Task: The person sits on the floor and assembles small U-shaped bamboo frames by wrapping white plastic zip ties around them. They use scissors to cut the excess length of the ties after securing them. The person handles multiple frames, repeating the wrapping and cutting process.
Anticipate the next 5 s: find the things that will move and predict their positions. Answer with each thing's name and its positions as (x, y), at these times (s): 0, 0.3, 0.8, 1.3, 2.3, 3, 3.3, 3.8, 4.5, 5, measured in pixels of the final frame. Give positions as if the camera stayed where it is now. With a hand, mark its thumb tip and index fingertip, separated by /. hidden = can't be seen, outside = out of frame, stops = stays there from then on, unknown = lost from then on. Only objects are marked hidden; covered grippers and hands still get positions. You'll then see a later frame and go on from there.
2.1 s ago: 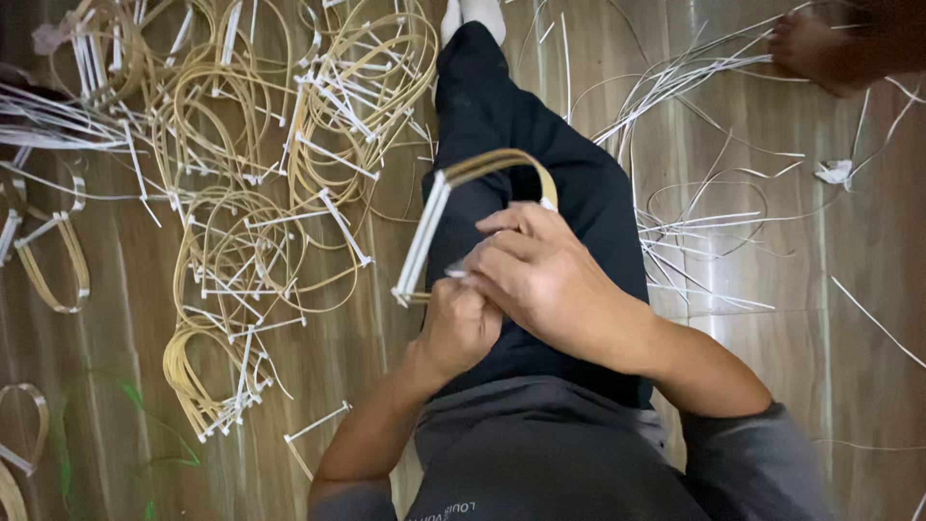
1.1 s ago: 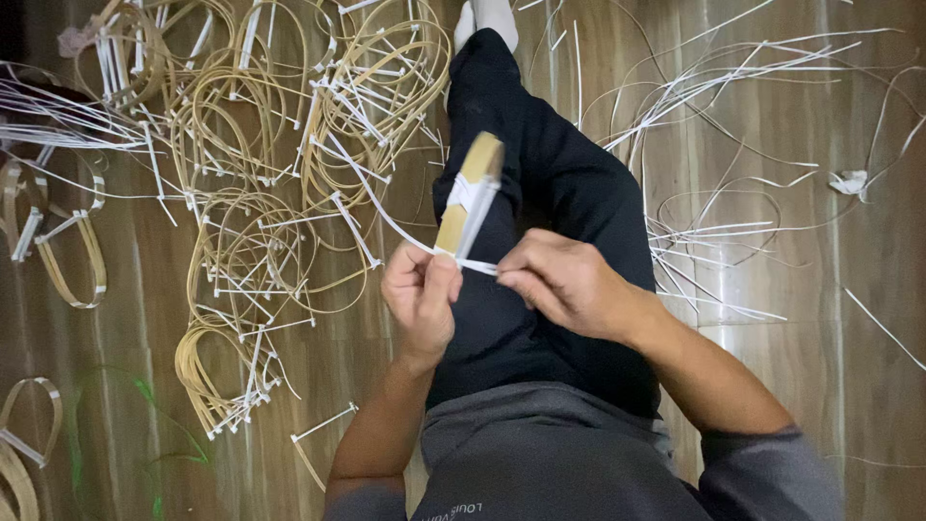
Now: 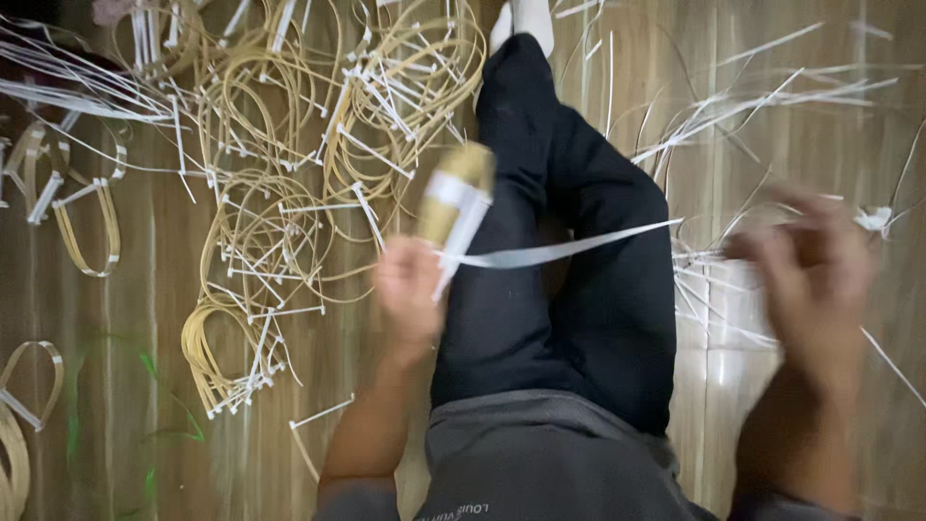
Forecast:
U-shaped bamboo frame with white crossbars: (454, 210) (540, 234) (627, 339) (606, 319) (461, 207) (406, 194) (506, 201) (577, 273) (515, 226) (492, 229)
long white plastic strip: (557, 250) (647, 254) (555, 306) (523, 282) (522, 275) (502, 253) (586, 364) (654, 364) (489, 267) (372, 287)
left hand: (429, 244)/(430, 263) (523, 288)/(503, 304) (571, 356)/(572, 368) (554, 339)/(561, 349) (504, 264)/(493, 265) (375, 222)/(387, 236) (482, 260)/(472, 279) (517, 315)/(522, 321) (523, 292)/(537, 282) (444, 260)/(452, 275)
right hand: (750, 227)/(765, 197) (535, 309)/(533, 296) (527, 262)/(528, 246) (522, 236)/(535, 197) (546, 300)/(555, 265) (573, 257)/(593, 225) (559, 294)/(561, 268) (520, 259)/(517, 253) (527, 301)/(523, 259) (503, 293)/(501, 281)

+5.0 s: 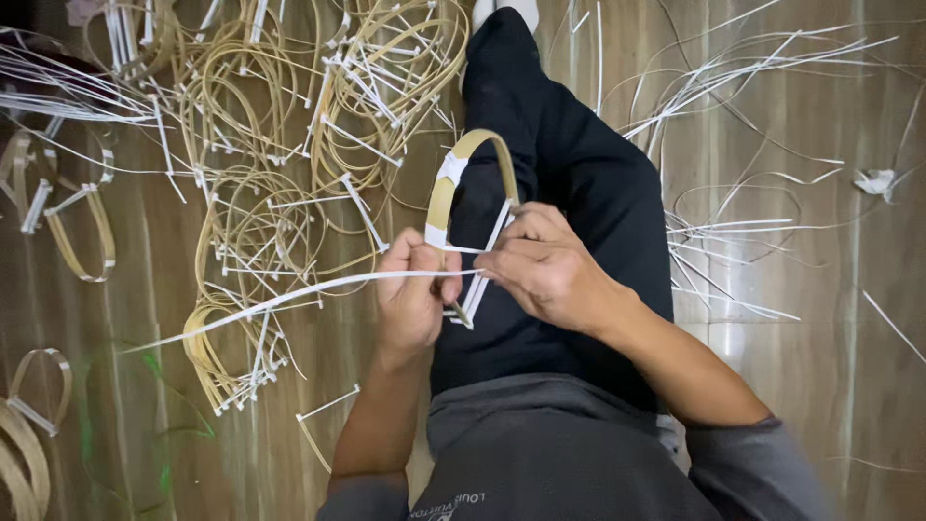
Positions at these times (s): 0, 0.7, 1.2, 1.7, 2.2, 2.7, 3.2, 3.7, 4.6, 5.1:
U-shaped bamboo frame with white crossbars: (470, 210) (437, 226) (378, 280) (454, 360) (472, 357) (471, 367) (465, 393) (459, 387) stops
long white plastic strip: (347, 281) (407, 327) (474, 329) (539, 330) (485, 403) (435, 284) (488, 311) (503, 305) (441, 308) (509, 305)
left hand: (423, 246)/(434, 261) (398, 268)/(392, 262) (286, 253)/(297, 253) (503, 262)/(520, 262) (514, 290)/(505, 267) (376, 278)/(380, 277) (463, 352)/(469, 341) (513, 321)/(513, 303) (518, 302)/(520, 289) (518, 300)/(518, 292)
right hand: (485, 276)/(481, 264) (428, 260)/(426, 252) (551, 293)/(543, 242) (514, 261)/(491, 242) (533, 275)/(513, 259) (530, 278)/(510, 262) (521, 287)/(501, 266) (529, 290)/(506, 265) stops

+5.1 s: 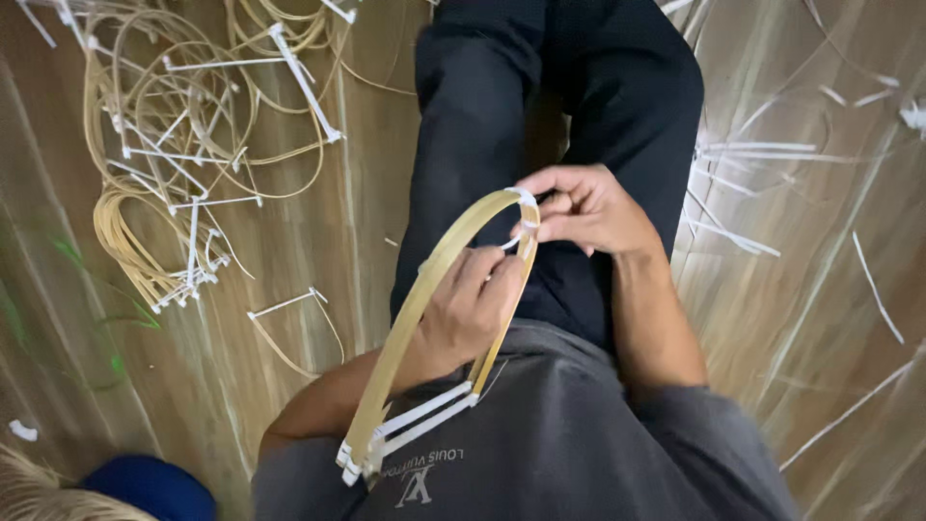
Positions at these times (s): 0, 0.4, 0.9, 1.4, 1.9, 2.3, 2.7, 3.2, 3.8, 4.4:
U-shaped bamboo frame with white crossbars: (441, 326) (433, 314) (440, 329) (445, 338) (467, 348) (473, 355) (476, 356) (424, 351) (430, 348) (422, 345)
long white plastic strip: (506, 245) (418, 227) (424, 250) (430, 274) (409, 225) (392, 185) (392, 196) (286, 197) (355, 232) (377, 128)
left hand: (521, 245)/(524, 238) (521, 238)/(517, 239) (526, 206)/(520, 200) (520, 211)/(511, 196) (520, 228)/(525, 210) (425, 177)/(405, 150) (509, 232)/(491, 207) (168, 137)/(164, 160) (435, 216)/(428, 205) (365, 155)/(354, 172)
right hand: (535, 225)/(514, 190) (525, 223)/(508, 189) (525, 217)/(503, 183) (531, 227)/(510, 180) (529, 226)/(511, 184) (519, 234)/(496, 183) (514, 236)/(492, 172) (501, 237)/(472, 185) (459, 239)/(451, 202) (465, 239)/(449, 210)

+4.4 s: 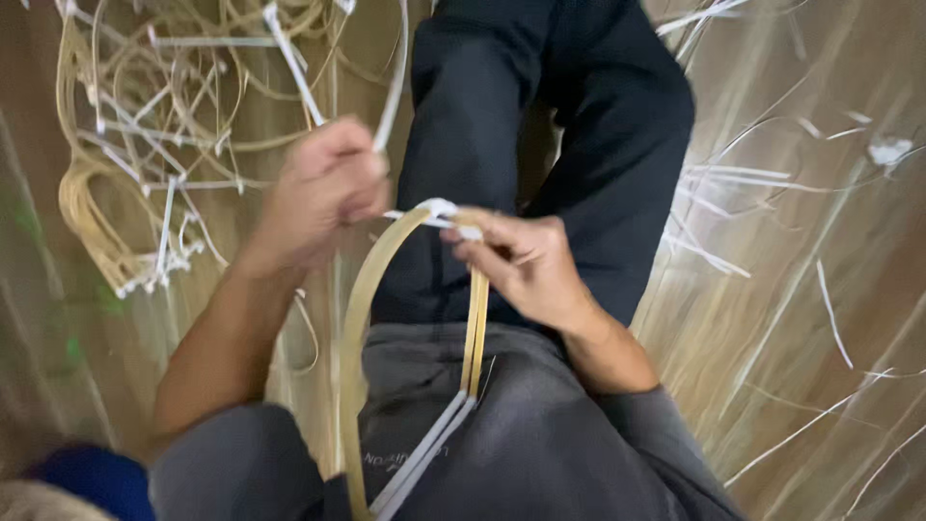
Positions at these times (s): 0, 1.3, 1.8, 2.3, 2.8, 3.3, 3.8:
U-shaped bamboo frame with white crossbars: (414, 347) (403, 359) (391, 355) (375, 252) (486, 224) (512, 244) (517, 241)
long white plastic strip: (385, 130) (382, 190) (401, 177) (331, 118) (613, 360) (643, 386) (540, 356)
left hand: (371, 155)/(359, 171) (454, 255)/(459, 241) (461, 251)/(460, 261) (320, 131)/(334, 124) (497, 309)/(485, 306) (520, 352)/(515, 347) (523, 363)/(515, 353)
right hand: (462, 245)/(448, 215) (427, 237)/(435, 179) (426, 224)/(417, 198) (545, 176)/(564, 99) (512, 325)/(512, 280) (560, 362)/(567, 357) (557, 375)/(553, 340)

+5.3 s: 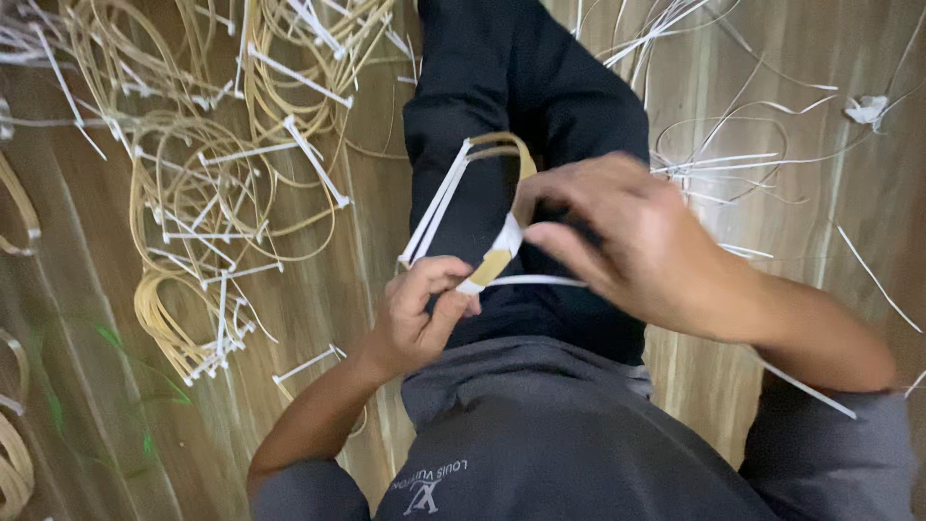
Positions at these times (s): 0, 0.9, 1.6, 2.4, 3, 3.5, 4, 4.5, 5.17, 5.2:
U-shaped bamboo frame with white crossbars: (470, 217) (441, 238) (450, 230) (485, 226) (483, 227) (307, 161) (250, 176) (239, 193) stops
long white plastic strip: (637, 301) (537, 344) (518, 288) (539, 183) (568, 212) (286, 110) (374, 134) (231, 152) (383, 161) (385, 162)
black scissors: hidden hidden hidden hidden hidden hidden hidden hidden (482, 320) (458, 333)
left hand: (464, 286)/(465, 272) (416, 287)/(418, 299) (400, 271)/(413, 270) (415, 226)/(435, 243) (420, 211)/(442, 194) (260, 221)/(275, 205) (206, 213)/(207, 215) (196, 230)/(181, 220) (300, 230)/(249, 218) (303, 231)/(249, 219)
right hand: (530, 245)/(531, 202) (495, 258)/(466, 221) (502, 192)/(484, 169) (497, 163)/(489, 107) (492, 132)/(470, 134) (711, 126)/(688, 125) (638, 249)/(645, 248) (626, 250)/(635, 253) (472, 354)/(473, 328) (440, 361)/(448, 358)

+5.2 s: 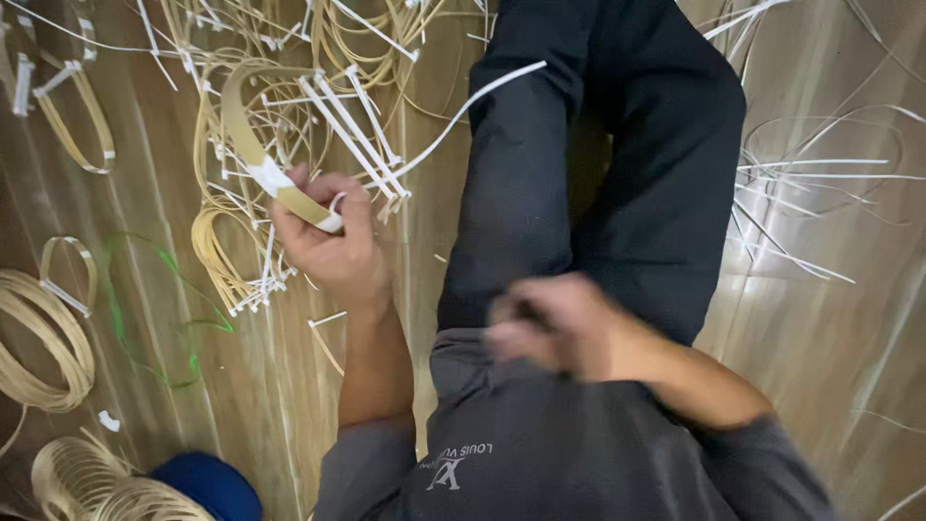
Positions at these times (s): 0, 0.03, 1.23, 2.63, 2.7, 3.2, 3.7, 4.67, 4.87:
U-shaped bamboo frame with white crossbars: (301, 148) (304, 146) (351, 138) (338, 187) (342, 183) (356, 194) (363, 192) (369, 209) (310, 206)
long white plastic strip: (449, 127) (450, 129) (474, 150) (171, 43) (180, 37) (225, 16) (286, 17) (301, 64) (481, 183)
black scissors: (530, 313) (502, 321) (420, 299) (461, 280) (453, 280) (465, 249) (475, 242) (716, 248) (805, 188)
left hand: (354, 191)/(306, 173) (358, 193)/(306, 174) (395, 204)/(358, 189) (182, 198)/(167, 188) (183, 199)/(170, 188) (197, 202)/(185, 196) (215, 202)/(203, 193) (215, 202)/(194, 186) (343, 194)/(334, 182)
right hand: (515, 347)/(519, 319) (480, 348)/(488, 345) (398, 330)/(412, 352) (447, 329)/(419, 308) (442, 332)/(411, 311) (455, 296)/(420, 279) (475, 278)/(474, 291) (701, 206)/(666, 211) (764, 191)/(765, 228)

